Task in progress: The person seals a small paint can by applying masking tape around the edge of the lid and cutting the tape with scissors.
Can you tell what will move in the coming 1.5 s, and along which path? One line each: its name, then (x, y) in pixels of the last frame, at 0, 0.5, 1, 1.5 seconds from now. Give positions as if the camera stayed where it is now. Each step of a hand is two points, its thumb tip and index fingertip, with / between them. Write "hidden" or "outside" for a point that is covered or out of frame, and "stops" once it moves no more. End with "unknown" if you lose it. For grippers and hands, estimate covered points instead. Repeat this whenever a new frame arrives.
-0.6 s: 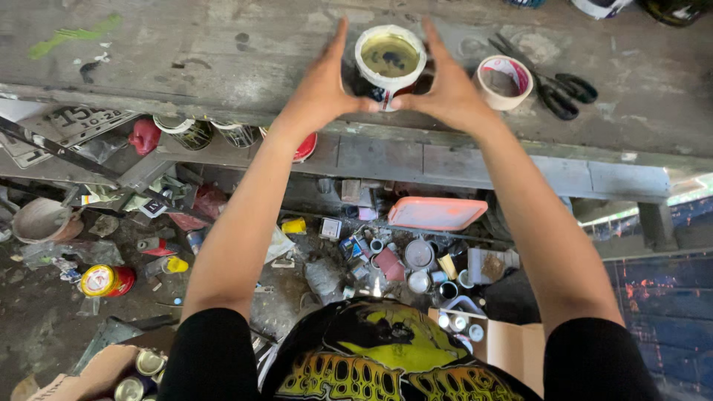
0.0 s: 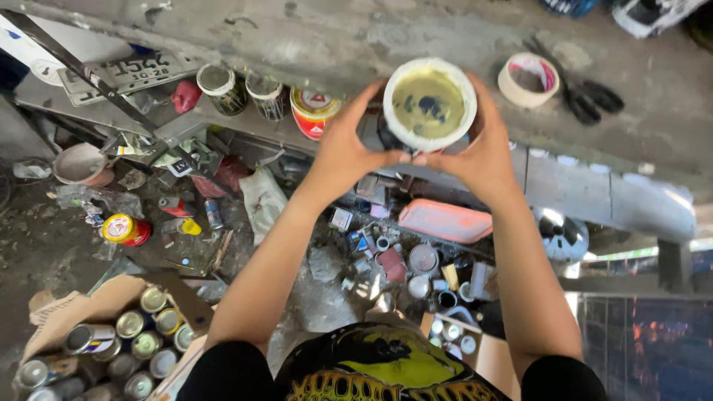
small paint can with white rim: (429, 109) (414, 183) (428, 113) (421, 99)
left hand: (406, 159)/(382, 80) (402, 214)/(387, 160) (415, 131)/(406, 99) (414, 114)/(408, 86)
right hand: (416, 162)/(460, 73) (407, 216)/(435, 161) (423, 133)/(441, 101) (414, 116)/(431, 90)

